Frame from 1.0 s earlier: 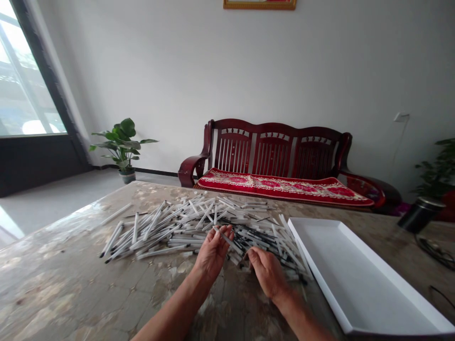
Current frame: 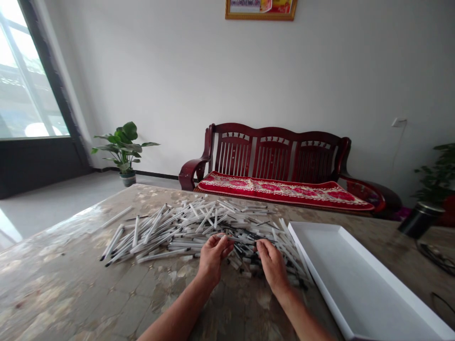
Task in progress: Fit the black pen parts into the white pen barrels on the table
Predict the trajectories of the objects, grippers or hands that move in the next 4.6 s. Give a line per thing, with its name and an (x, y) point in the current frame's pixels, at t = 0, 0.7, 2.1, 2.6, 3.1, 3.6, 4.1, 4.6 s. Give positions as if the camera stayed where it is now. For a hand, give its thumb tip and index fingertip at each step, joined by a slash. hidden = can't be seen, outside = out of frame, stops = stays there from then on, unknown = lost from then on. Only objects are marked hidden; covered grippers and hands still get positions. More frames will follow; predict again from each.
white pen barrel: (227, 238) (229, 237) (225, 238) (224, 232) (193, 222) hidden hidden hidden
left hand: (230, 236)/(224, 238) (230, 236)/(225, 238) (228, 237)/(223, 240) (217, 231)/(213, 235) (193, 220)/(187, 220) (181, 225)/(182, 221) (204, 247)/(211, 242) (218, 246)/(219, 243)
right hand: (258, 242)/(253, 247) (258, 241)/(256, 239) (259, 242)/(256, 238) (280, 235)/(276, 236) (277, 239)/(274, 236) (274, 242)/(269, 239) (271, 243)/(265, 242) (264, 242)/(260, 239)

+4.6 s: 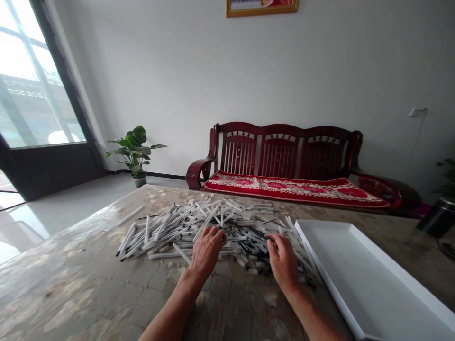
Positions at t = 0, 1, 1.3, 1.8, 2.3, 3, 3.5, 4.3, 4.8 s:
white pen barrel: hidden (232, 230) (233, 237) (236, 241) (238, 242) (239, 241) (240, 242) (237, 244) (232, 241)
white pen barrel: (182, 254) (92, 322) (92, 322) hidden hidden hidden hidden hidden hidden
left hand: (224, 243)/(225, 241) (230, 237)/(233, 238) (233, 232)/(234, 233) (241, 238)/(237, 238) (241, 239)/(237, 239) (239, 238)/(235, 239) (241, 239)/(236, 240) (238, 236)/(233, 242) (237, 236)/(232, 240)
right hand: (270, 240)/(266, 237) (268, 243)/(264, 237) (260, 248)/(253, 244) (255, 247)/(256, 263) (254, 248)/(254, 259) (258, 244)/(252, 249) (256, 245)/(252, 253) (257, 247)/(253, 246) (259, 247)/(257, 239)

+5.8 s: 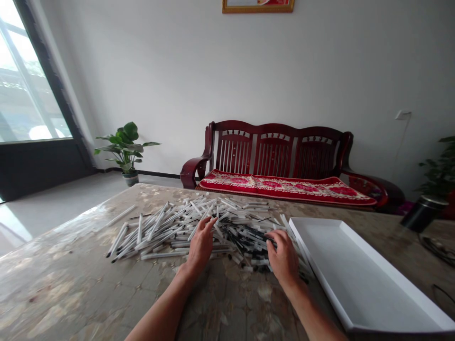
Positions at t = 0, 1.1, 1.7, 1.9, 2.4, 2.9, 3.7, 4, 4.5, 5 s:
white pen barrel: hidden (219, 228) (230, 237) (229, 236) (230, 238) (229, 237) (224, 236) (217, 229) (224, 232) hidden
left hand: (209, 232)/(217, 219) (222, 228)/(218, 229) (231, 235)/(227, 236) (230, 233)/(227, 236) (231, 235)/(228, 237) (231, 234)/(228, 237) (229, 233)/(225, 239) (217, 226)/(213, 230) (212, 226)/(211, 221) (221, 249)/(219, 248)
right hand: (271, 241)/(266, 236) (257, 243)/(250, 243) (254, 244)/(250, 248) (255, 243)/(250, 243) (256, 241)/(252, 250) (255, 242)/(252, 246) (255, 245)/(252, 241) (264, 240)/(263, 241) (268, 242)/(265, 241) (248, 259)/(246, 258)

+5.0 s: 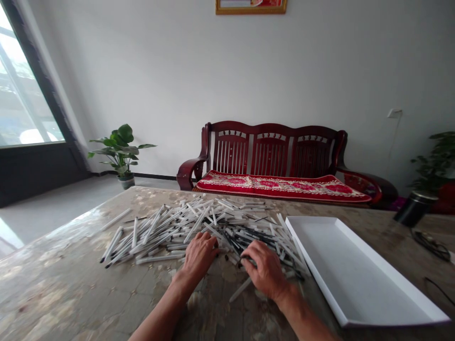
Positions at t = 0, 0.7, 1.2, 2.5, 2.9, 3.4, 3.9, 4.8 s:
left hand: (218, 251)/(216, 249) (207, 255)/(214, 252) (210, 255)/(214, 252) (230, 237)/(225, 238) (229, 240)/(225, 243) (230, 238)/(225, 243) (230, 238)/(224, 242) (225, 234)/(221, 242)
right hand: (245, 259)/(243, 259) (234, 279)/(239, 285) (236, 268)/(234, 270) (250, 243)/(250, 260) (250, 245)/(248, 250) (251, 244)/(248, 247) (252, 243)/(249, 240) (256, 243)/(253, 241)

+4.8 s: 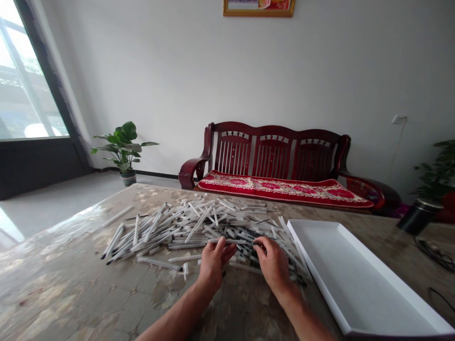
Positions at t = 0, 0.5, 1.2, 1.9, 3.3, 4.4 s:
white pen barrel: (227, 241) (224, 238) (208, 240) (208, 240) hidden hidden
white pen barrel: hidden hidden hidden hidden (241, 250) (231, 245)
left hand: (226, 235)/(222, 243) (223, 233)/(219, 238) (203, 227)/(202, 221) (186, 251)/(190, 245) (237, 256)/(241, 256) (229, 238)/(223, 239)
right hand: (258, 245)/(254, 243) (260, 240)/(257, 244) (262, 247)/(257, 246) (257, 252)/(252, 252) (249, 251)/(244, 253) (249, 248)/(249, 264)

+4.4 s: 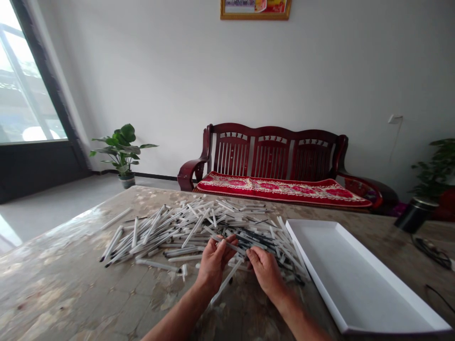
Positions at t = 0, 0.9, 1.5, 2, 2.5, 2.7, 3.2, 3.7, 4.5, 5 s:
white pen barrel: (230, 245) (231, 244) (231, 244) (231, 243) (228, 242) (225, 243) (213, 228) hidden hidden hidden
white pen barrel: (226, 281) (226, 281) (226, 281) (226, 281) (226, 281) (226, 281) (226, 281) (217, 263) (204, 260) (207, 251)
left hand: (228, 239)/(222, 240) (228, 239)/(221, 242) (226, 239)/(221, 242) (227, 239)/(222, 242) (223, 237)/(219, 241) (223, 237)/(219, 241) (218, 230)/(213, 224) (190, 224)/(191, 221) (182, 255)/(186, 250) (198, 242)/(193, 246)
right hand: (248, 248)/(248, 264) (251, 245)/(248, 256) (250, 247)/(248, 245) (251, 244)/(246, 249) (251, 250)/(248, 244) (254, 246)/(251, 248) (270, 242)/(267, 235) (223, 287)/(219, 273) (218, 264)/(215, 266) (215, 264)/(208, 256)

